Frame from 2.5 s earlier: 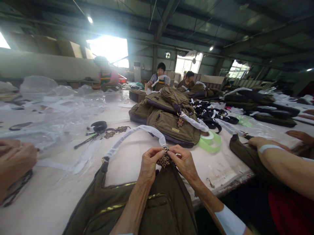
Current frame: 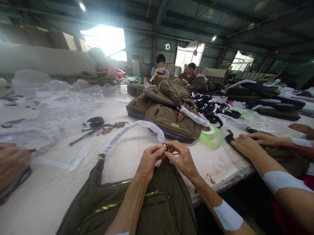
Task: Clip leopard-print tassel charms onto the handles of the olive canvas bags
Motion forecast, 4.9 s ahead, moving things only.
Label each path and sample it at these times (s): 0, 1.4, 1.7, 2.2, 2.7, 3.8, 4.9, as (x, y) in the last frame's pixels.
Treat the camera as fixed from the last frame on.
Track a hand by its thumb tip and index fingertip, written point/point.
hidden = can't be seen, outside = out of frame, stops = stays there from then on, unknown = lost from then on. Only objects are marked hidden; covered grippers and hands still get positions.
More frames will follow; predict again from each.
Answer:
leopard-print tassel charm: (168, 151) (169, 166) (169, 166) (171, 166) (174, 168) (172, 169) (172, 165)
left hand: (165, 148)/(167, 148) (164, 149)/(168, 152) (165, 150)/(168, 152) (168, 153)/(170, 152) (172, 156)/(174, 154) (171, 156)/(172, 159) (173, 157)/(174, 155)
right hand: (166, 152)/(164, 144) (168, 157)/(164, 147) (168, 156)/(165, 147) (169, 156)/(168, 147) (173, 157)/(171, 147) (173, 153)/(171, 153) (175, 150)/(174, 152)

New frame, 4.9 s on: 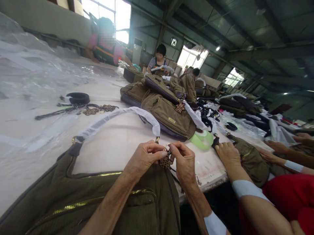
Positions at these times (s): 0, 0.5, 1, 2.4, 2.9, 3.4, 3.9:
leopard-print tassel charm: (166, 161) (167, 167) (161, 165) (159, 164) (160, 165) (160, 165) (163, 166)
right hand: (171, 145)/(169, 147) (172, 144)/(171, 147) (170, 148)/(167, 150) (170, 148)/(169, 151) (169, 148)/(167, 149) (168, 150)/(164, 144) (166, 156)/(165, 144)

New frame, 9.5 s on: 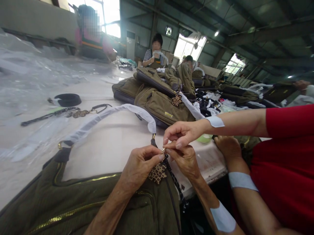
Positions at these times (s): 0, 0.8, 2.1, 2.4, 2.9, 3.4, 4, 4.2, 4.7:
right hand: (178, 148)/(163, 143) (171, 139)/(168, 143) (168, 149)/(166, 149) (167, 149)/(164, 147) (165, 146)/(164, 146) (165, 148)/(162, 149) (167, 148)/(166, 149) (167, 148)/(166, 146) (167, 150)/(166, 152)

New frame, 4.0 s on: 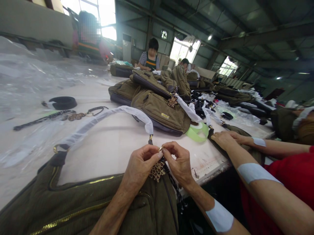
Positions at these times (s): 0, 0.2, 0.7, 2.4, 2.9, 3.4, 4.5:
leopard-print tassel charm: (158, 170) (159, 169) (157, 172) (154, 170) (152, 170) (151, 170) (156, 178)
left hand: (162, 154)/(162, 153) (162, 153)/(163, 152) (160, 154)/(160, 157) (161, 151)/(163, 150) (160, 152)/(158, 153) (157, 151)/(161, 148) (164, 156)/(162, 162)

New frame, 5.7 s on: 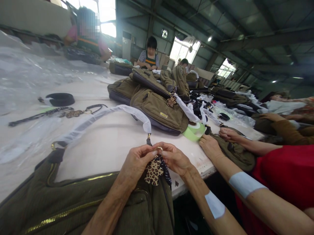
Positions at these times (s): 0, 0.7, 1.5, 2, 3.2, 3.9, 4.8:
leopard-print tassel charm: (155, 171) (167, 165) (206, 229) outside outside outside (219, 218)
left hand: (160, 151)/(160, 154) (172, 149)/(173, 148) (207, 205)/(199, 193) (211, 226)/(202, 223) (203, 208)/(201, 205) (218, 230)/(214, 223) (230, 210)/(222, 187)
right hand: (161, 152)/(155, 147) (172, 148)/(165, 140) (210, 196)/(192, 177) (212, 216)/(191, 201) (208, 218)/(197, 196) (213, 217)/(212, 221) (224, 192)/(219, 187)

